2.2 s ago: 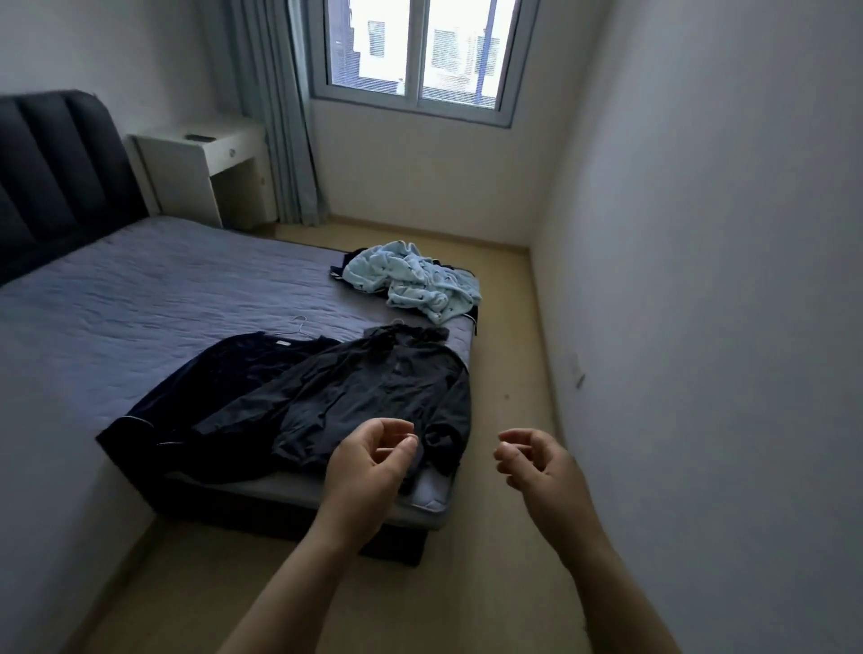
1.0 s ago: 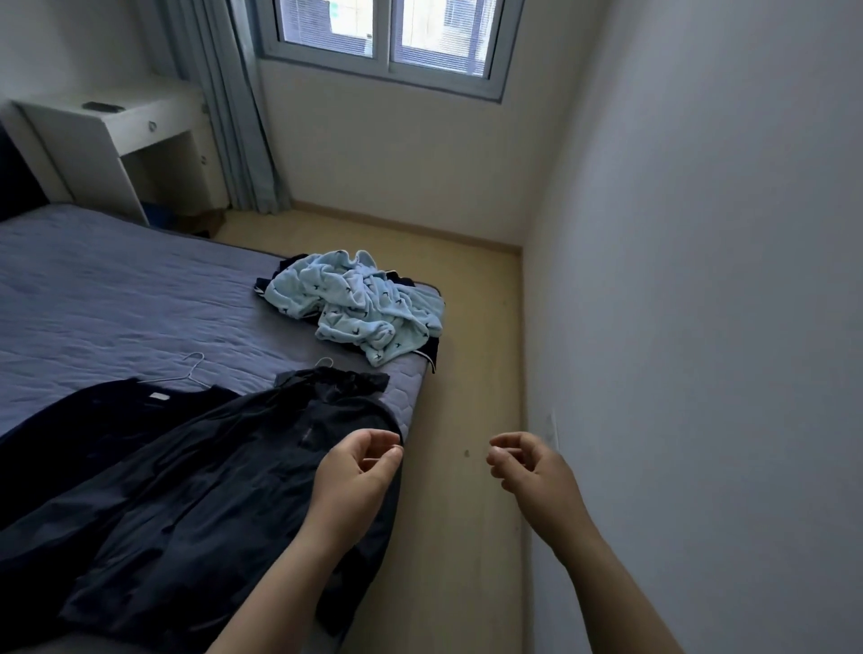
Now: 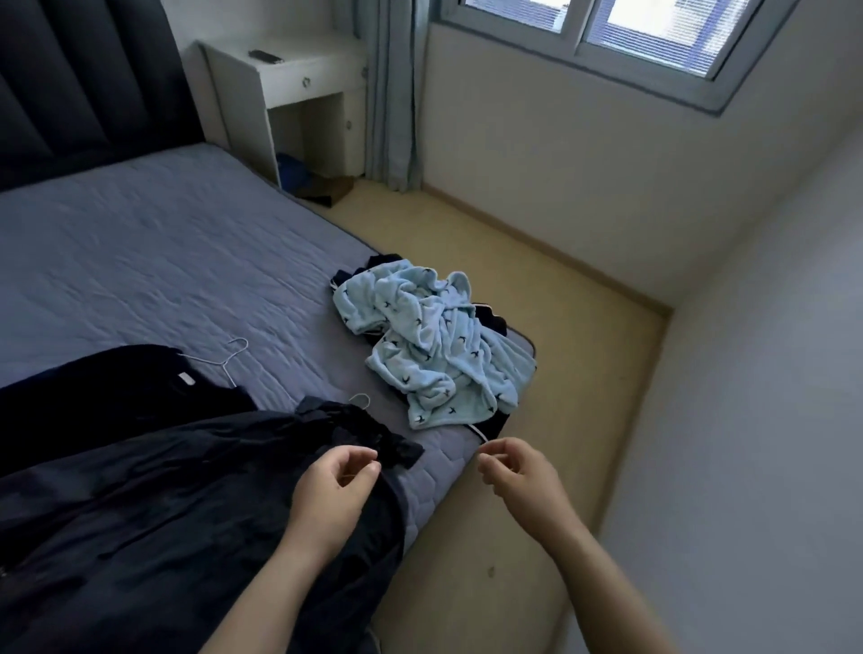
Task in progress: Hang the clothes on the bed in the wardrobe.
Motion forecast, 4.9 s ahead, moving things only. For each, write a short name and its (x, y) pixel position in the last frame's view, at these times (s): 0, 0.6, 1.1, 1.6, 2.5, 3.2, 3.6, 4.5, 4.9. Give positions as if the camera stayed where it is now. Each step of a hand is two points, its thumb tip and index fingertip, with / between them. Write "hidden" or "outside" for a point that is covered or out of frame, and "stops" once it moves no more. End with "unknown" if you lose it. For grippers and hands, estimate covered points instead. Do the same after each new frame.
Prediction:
dark gray hooded jacket on a hanger: (189, 526) (189, 526) (189, 526) (189, 526) (189, 526) (189, 526) (262, 498) (366, 383) (370, 350)
left hand: (376, 472)/(381, 463) (354, 387)/(356, 382) (347, 395)/(348, 392) (342, 436)/(343, 432) (333, 426)/(325, 433) (339, 421)/(335, 423) (334, 412)/(330, 407) (300, 303)/(305, 300) (299, 284)/(308, 283)
right hand: (481, 460)/(477, 459) (431, 363)/(430, 364) (409, 358)/(410, 362) (392, 407)/(399, 409) (363, 448)/(362, 444) (371, 430)/(369, 427) (374, 384)/(382, 395) (358, 275)/(370, 272) (364, 242)/(373, 237)

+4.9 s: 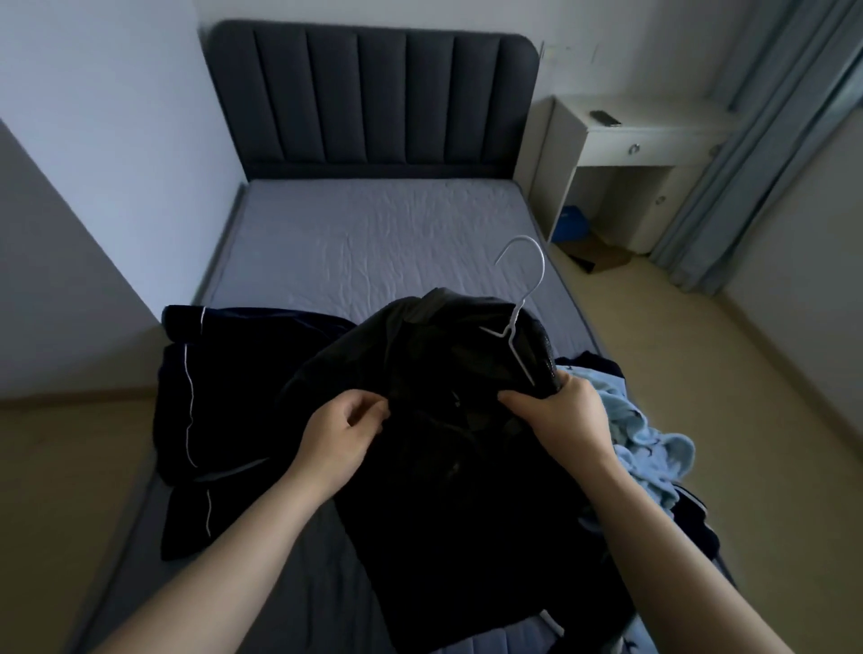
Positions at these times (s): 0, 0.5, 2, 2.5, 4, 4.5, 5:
dark gray hooded jacket on a hanger: (465, 485) (481, 467) (261, 522) (198, 499) (159, 463) (213, 456) (255, 459)
left hand: (382, 402)/(392, 407) (204, 425)/(211, 428) outside outside outside (111, 237)/(109, 236) (206, 272)/(208, 273)
right hand: (500, 394)/(519, 394) (437, 394)/(465, 406) outside outside outside (108, 299)/(94, 307) (238, 320)/(238, 336)

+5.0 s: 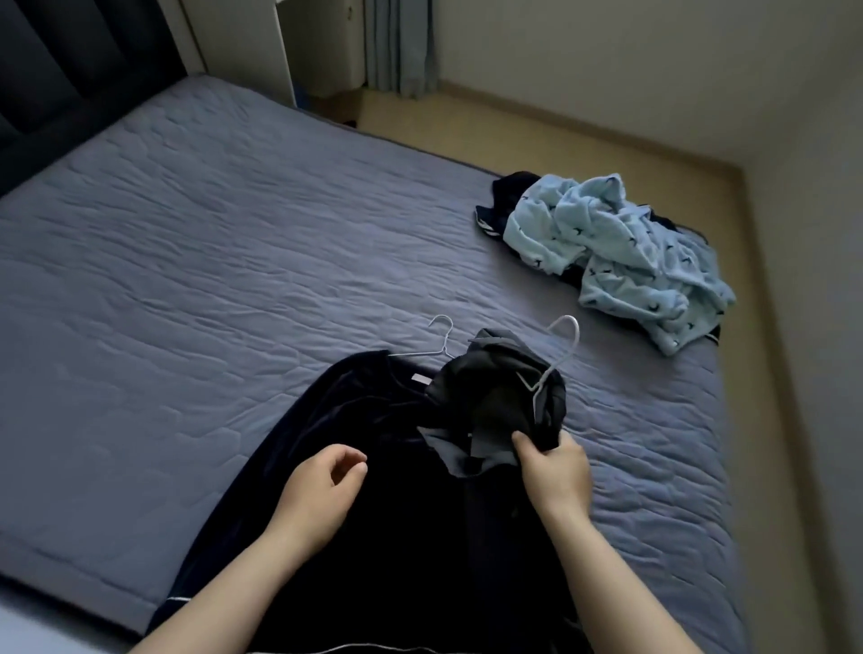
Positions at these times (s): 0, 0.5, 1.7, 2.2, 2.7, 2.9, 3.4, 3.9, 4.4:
dark gray hooded jacket on a hanger: (499, 539) (485, 488) (486, 493) (480, 505) (475, 512) (518, 525) (640, 582) outside outside
navy velvet pajama top on a hanger: (357, 539) (357, 539) (343, 483) (330, 501) (359, 516) (396, 520) (430, 518) (603, 569) outside
left hand: (367, 465)/(373, 462) (359, 418)/(359, 412) (389, 378)/(365, 373) (388, 405)/(375, 415) (422, 399)/(418, 395) (462, 400)/(458, 406) (504, 403)/(507, 410) (693, 453)/(698, 465) outside
right hand: (520, 429)/(533, 441) (445, 457)/(455, 466) (452, 463)/(462, 482) (451, 466)/(459, 482) (505, 464)/(507, 473) (556, 472)/(557, 480) (707, 481)/(717, 501) outside unknown

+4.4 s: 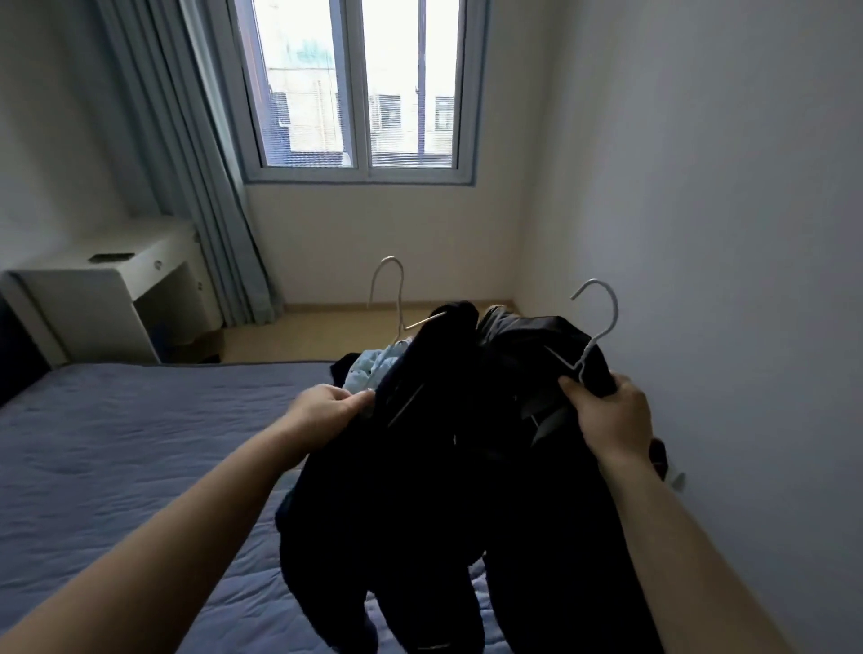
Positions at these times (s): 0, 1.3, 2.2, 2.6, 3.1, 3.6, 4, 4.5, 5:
dark gray hooded jacket on a hanger: (560, 492) (530, 525) outside outside hidden hidden hidden hidden hidden
navy velvet pajama top on a hanger: (391, 492) (437, 623) outside outside hidden hidden hidden hidden hidden
left hand: (373, 391)/(369, 422) (376, 488)/(390, 545) outside unknown
right hand: (562, 373)/(580, 384) (510, 405)/(518, 413) (381, 524)/(392, 516) outside unknown

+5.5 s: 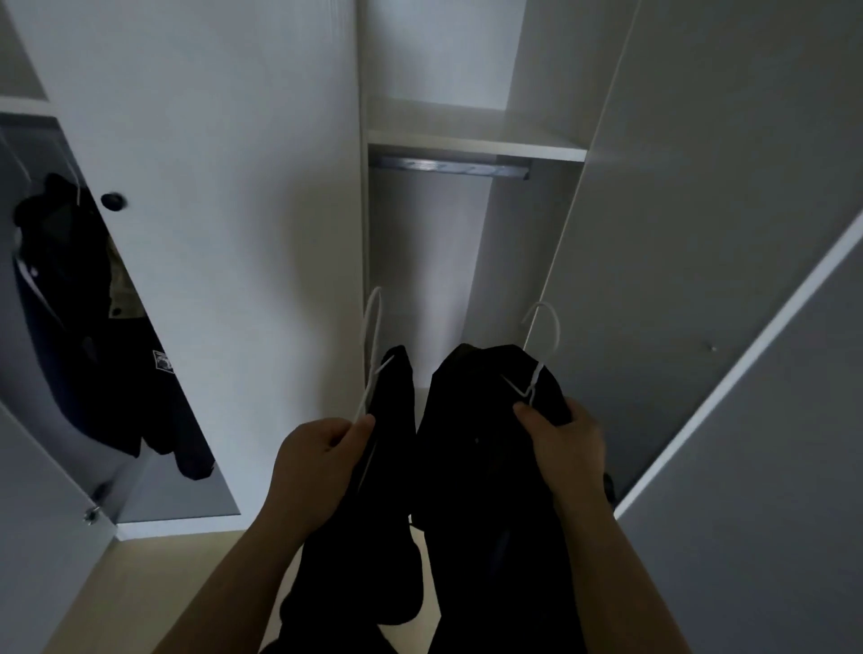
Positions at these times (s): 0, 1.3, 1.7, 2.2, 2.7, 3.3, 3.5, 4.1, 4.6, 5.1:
dark gray hooded jacket on a hanger: (499, 510) (482, 337) (461, 322) (437, 297) (424, 288) (429, 298) (432, 289) (430, 281) stops
navy velvet pajama top on a hanger: (367, 539) (409, 366) (398, 362) (403, 353) (403, 340) (403, 342) (403, 339) (409, 360) (409, 415) (386, 424)
left hand: (368, 412)/(341, 469) (398, 304)/(393, 330) (389, 304)/(385, 330) (393, 303)/(390, 327) (389, 298)/(389, 320) (388, 293)/(388, 317) (392, 284)/(393, 309) (414, 302)/(403, 325) (424, 328)/(397, 349) (396, 310)/(377, 328)
right hand: (518, 402)/(534, 411) (487, 272)/(484, 271) (467, 248)/(463, 250) (433, 211)/(432, 209) (425, 194)/(427, 192) (415, 226)/(431, 211) (427, 236)/(440, 222) (447, 301)/(449, 278) (462, 349)/(457, 302) (472, 353)/(476, 355)

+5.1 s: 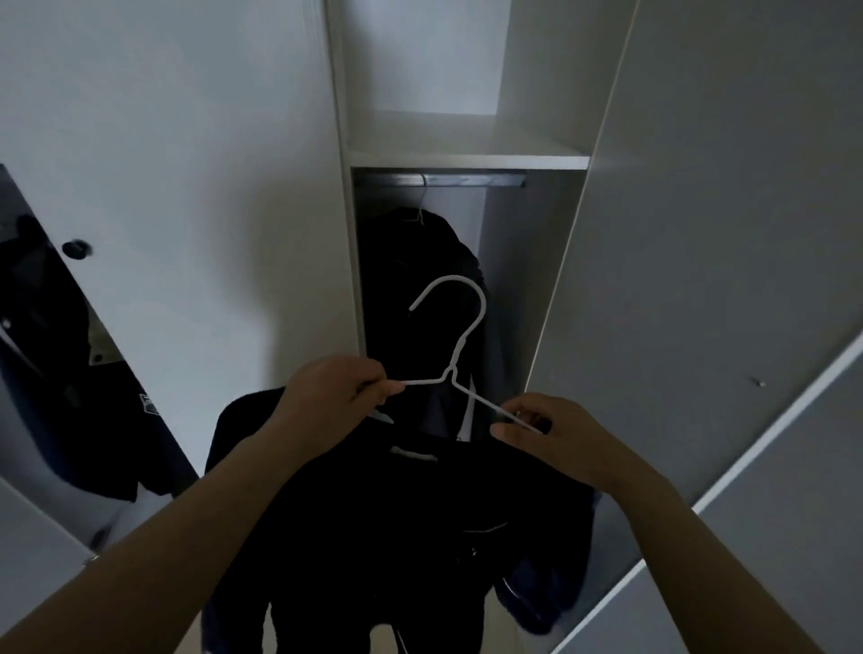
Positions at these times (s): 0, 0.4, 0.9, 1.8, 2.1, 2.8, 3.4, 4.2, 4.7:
dark gray hooded jacket on a hanger: (418, 324) (418, 324) (418, 324) (418, 324) (418, 324) (426, 284) (416, 286) (420, 319) (421, 317)
navy velvet pajama top on a hanger: (391, 526) (484, 566) (600, 586) (530, 485) (540, 453) (526, 409) (523, 417) (499, 380) (486, 356)
left hand: (398, 378)/(376, 402) (456, 378)/(442, 400) (511, 397)/(515, 408) (457, 356)/(462, 363) (483, 330)/(484, 332) (498, 306)/(510, 284) (480, 318)/(471, 309) (437, 318)/(427, 325) (436, 318)/(426, 328)
right hand: (492, 428)/(497, 423) (530, 429)/(519, 469) (615, 439)/(619, 486) (585, 386)/(571, 406) (577, 361)/(567, 378) (553, 351)/(543, 366) (548, 359)/(535, 373) (522, 313)/(511, 329) (510, 284)/(500, 290)

